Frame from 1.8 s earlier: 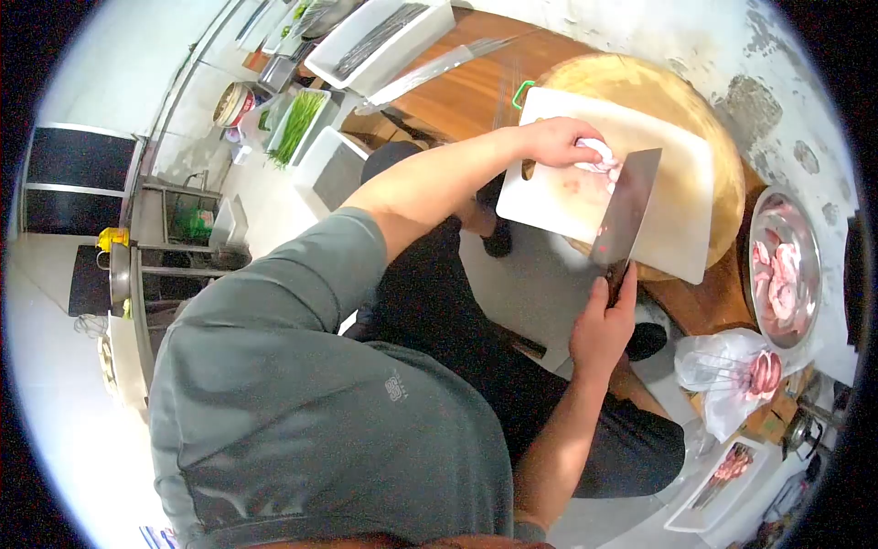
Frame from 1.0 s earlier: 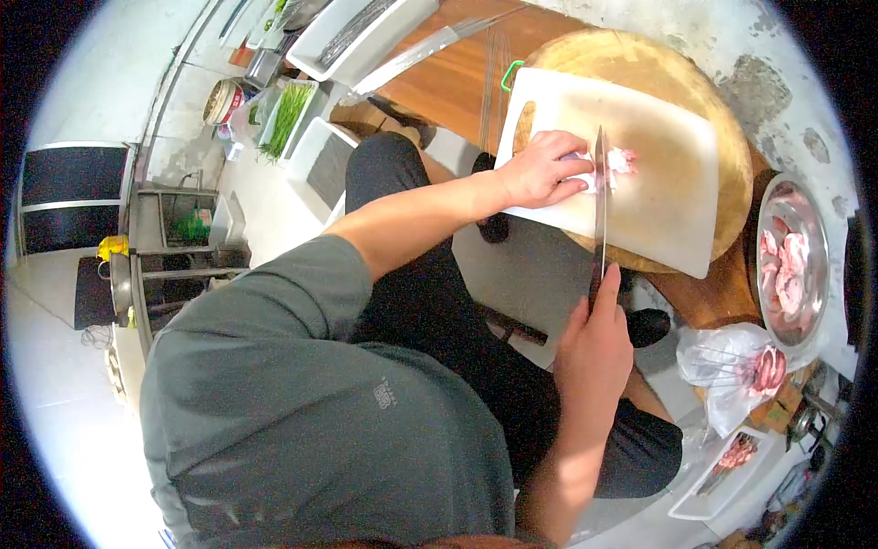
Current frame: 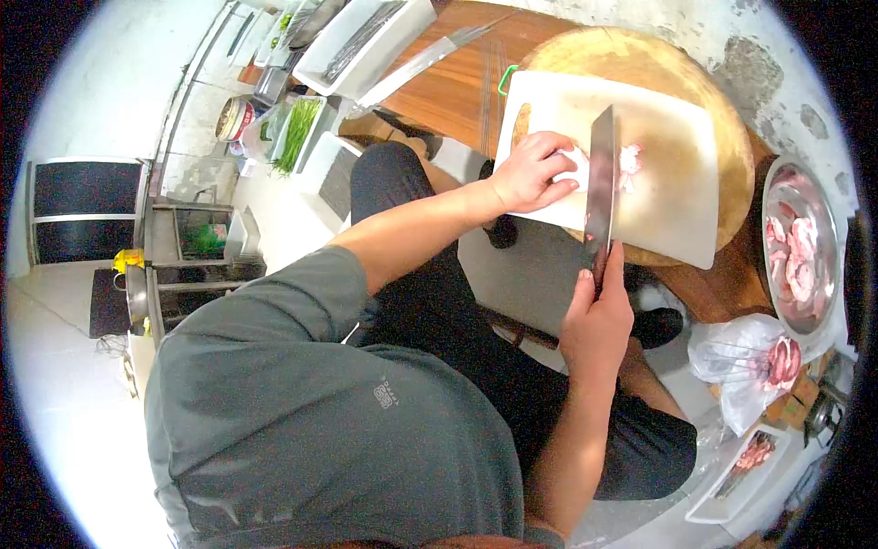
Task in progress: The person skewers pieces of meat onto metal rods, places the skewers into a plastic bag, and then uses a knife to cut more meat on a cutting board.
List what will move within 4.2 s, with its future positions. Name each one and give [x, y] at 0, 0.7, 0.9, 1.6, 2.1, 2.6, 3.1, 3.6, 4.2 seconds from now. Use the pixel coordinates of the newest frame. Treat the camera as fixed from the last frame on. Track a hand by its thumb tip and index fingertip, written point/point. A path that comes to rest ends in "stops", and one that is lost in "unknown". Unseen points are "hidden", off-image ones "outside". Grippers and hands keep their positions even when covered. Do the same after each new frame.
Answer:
steel cleaver with dark handle: [599, 188] [602, 170] [620, 175] [591, 197] [592, 202] [584, 162] [594, 190] [594, 168] [622, 170]
chunk of fatty raw meat: [573, 167] [574, 169] [570, 168] [569, 171] [568, 169] [573, 173] [570, 170] [566, 172] [552, 174]
left hand: [571, 186]/[572, 170] [569, 183]/[578, 173] [561, 186]/[568, 175] [562, 188]/[572, 165] [566, 179]/[576, 160] [571, 183]/[575, 169] [558, 184]/[565, 172] [558, 187]/[563, 174] [541, 192]/[543, 174]
right hand: [584, 274]/[617, 241] [594, 241]/[618, 217] [604, 240]/[628, 223] [592, 295]/[613, 256] [605, 309]/[621, 264] [604, 246]/[620, 205] [605, 285]/[625, 243] [622, 245]/[632, 211] [640, 228]/[640, 216]

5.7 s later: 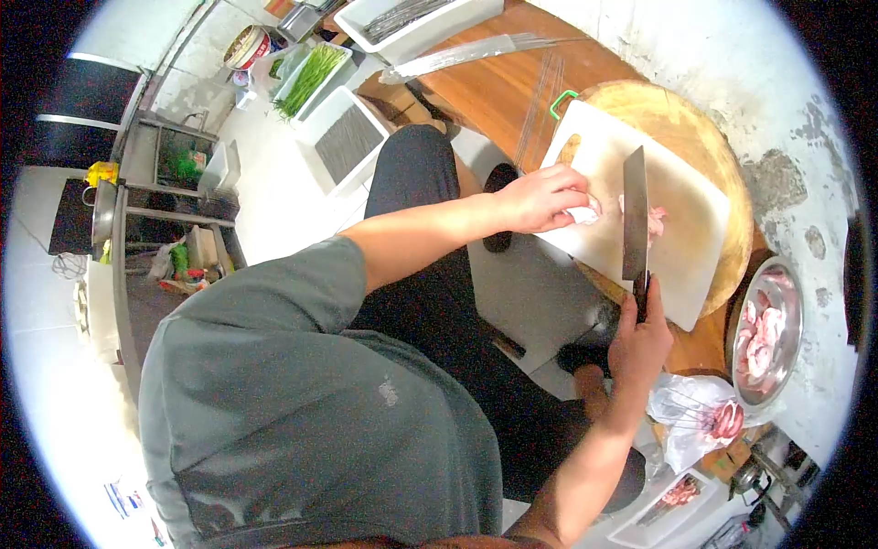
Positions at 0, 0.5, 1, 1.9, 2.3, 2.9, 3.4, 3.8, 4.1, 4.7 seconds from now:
steel cleaver with dark handle: [635, 220] [621, 232] [621, 234] [604, 223] [600, 221] [643, 225] [600, 249] [598, 224] [599, 216] [615, 204]
left hand: [570, 220]/[585, 204] [577, 244]/[596, 216] [586, 234]/[602, 211] [585, 239]/[609, 212] [583, 237]/[601, 213] [588, 237]/[602, 214] [583, 236]/[597, 213] [583, 233]/[604, 209] [582, 234]/[601, 209] [584, 235]/[598, 213]
right hand: [631, 297]/[651, 277] [609, 300]/[630, 285] [598, 312]/[626, 289] [577, 307]/[609, 280] [566, 305]/[600, 280] [616, 295]/[640, 283] [581, 339]/[612, 310] [579, 308]/[608, 277] [578, 298]/[610, 269] [602, 275]/[626, 257]

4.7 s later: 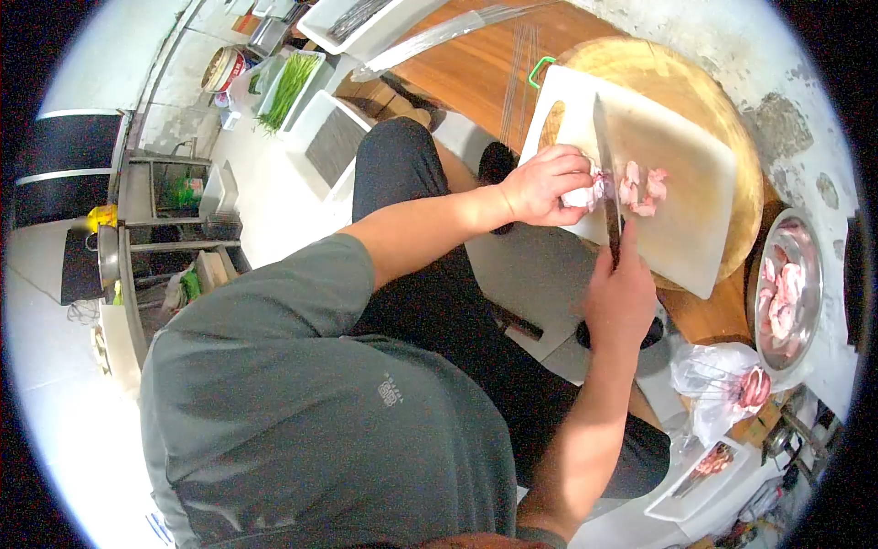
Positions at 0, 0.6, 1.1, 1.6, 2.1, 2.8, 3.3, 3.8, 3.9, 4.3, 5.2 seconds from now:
steel cleaver with dark handle: [608, 172] [601, 205] [620, 167] [605, 198] [601, 174] [650, 212] [677, 230] [623, 227] [600, 229] [698, 188] [693, 231]
chunk of fatty raw meat: [582, 191] [580, 190] [583, 191] [581, 192] [581, 192] [587, 181] [585, 191] [578, 198] [553, 171] [581, 163] [601, 162]
pile of small cut meat pieces: [642, 188] [642, 188] [642, 188] [642, 188] [642, 188] [642, 188] [642, 188] [642, 188] [642, 188] [642, 188] [699, 198]
left hand: [581, 208]/[592, 183] [581, 206]/[592, 181] [583, 209]/[595, 182] [581, 206]/[594, 181] [581, 207]/[593, 181] [583, 195]/[586, 174] [579, 186]/[575, 177] [574, 216]/[584, 186] [563, 177]/[563, 161] [592, 157]/[596, 152] [708, 201]/[706, 193]
right hand: [603, 251]/[628, 228] [591, 301]/[620, 267] [627, 241]/[647, 216] [600, 285]/[629, 254] [599, 251]/[624, 222] [629, 281]/[628, 270] [652, 285]/[652, 274] [620, 302]/[631, 283] [615, 304]/[632, 281] [685, 262]/[696, 246] [656, 277]/[651, 271]

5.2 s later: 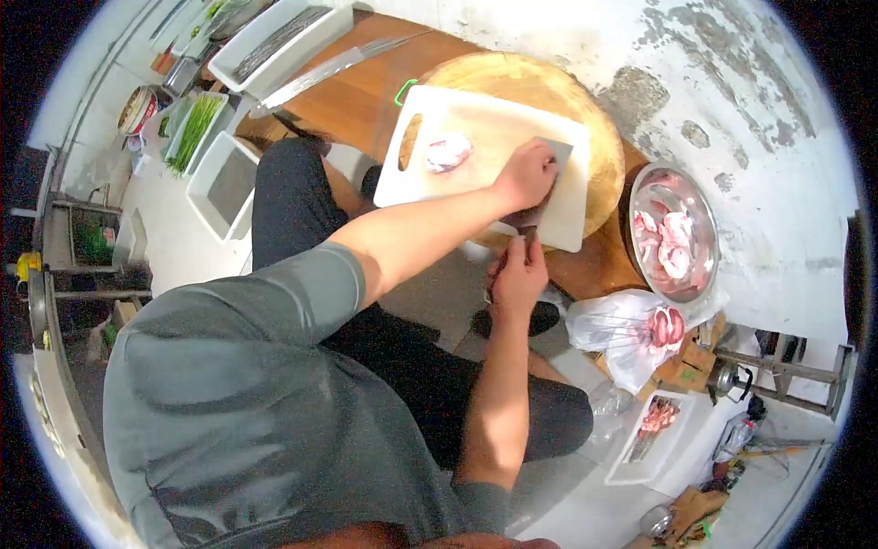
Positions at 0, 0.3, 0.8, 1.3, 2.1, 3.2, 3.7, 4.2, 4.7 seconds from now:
steel cleaver with dark handle: [545, 192] [697, 235] [719, 261] [707, 253] [681, 218] [681, 213] [649, 199] [522, 203] [519, 210]
chunk of fatty raw meat: [446, 152] [446, 152] [446, 152] [446, 152] [460, 174] [455, 142] [455, 158] [452, 162] [458, 122]
pile of small cut meat pieces: [547, 165] [700, 208] [661, 239] [661, 239] hidden hidden hidden hidden hidden
left hand: [557, 165]/[555, 161] [708, 210]/[708, 208] [695, 159]/[701, 182] [532, 76]/[537, 89] [456, 191]/[464, 166] [453, 143]/[474, 126] [450, 141]/[453, 134] [444, 180]/[461, 146] [459, 117]/[453, 123]
right hand: [518, 238]/[514, 236] [669, 273]/[673, 265] [699, 297]/[697, 292] [694, 291]/[688, 286] [670, 265]/[666, 257] [670, 264]/[669, 255] [642, 254]/[638, 247] [537, 252]/[525, 256] [517, 263]/[514, 257]

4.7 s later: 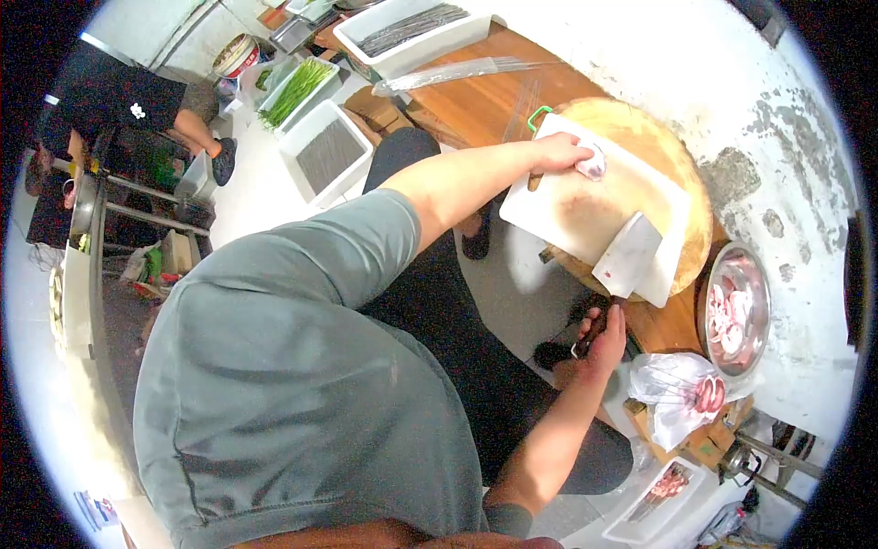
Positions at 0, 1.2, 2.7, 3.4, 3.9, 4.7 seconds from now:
steel cleaver with dark handle: [627, 258] [610, 251] [596, 253] [597, 249] [604, 238] [604, 231]
chunk of fatty raw meat: [590, 162] [593, 211] [585, 207] stops
left hand: [593, 157]/[581, 160] [582, 216]/[597, 197] [579, 174]/[587, 164] [583, 213]/[598, 203] stops
right hand: [616, 305]/[611, 299] [595, 302]/[593, 296] [577, 305]/[573, 299] [576, 302]/[572, 297] [585, 286]/[579, 284] [582, 277]/[574, 282]

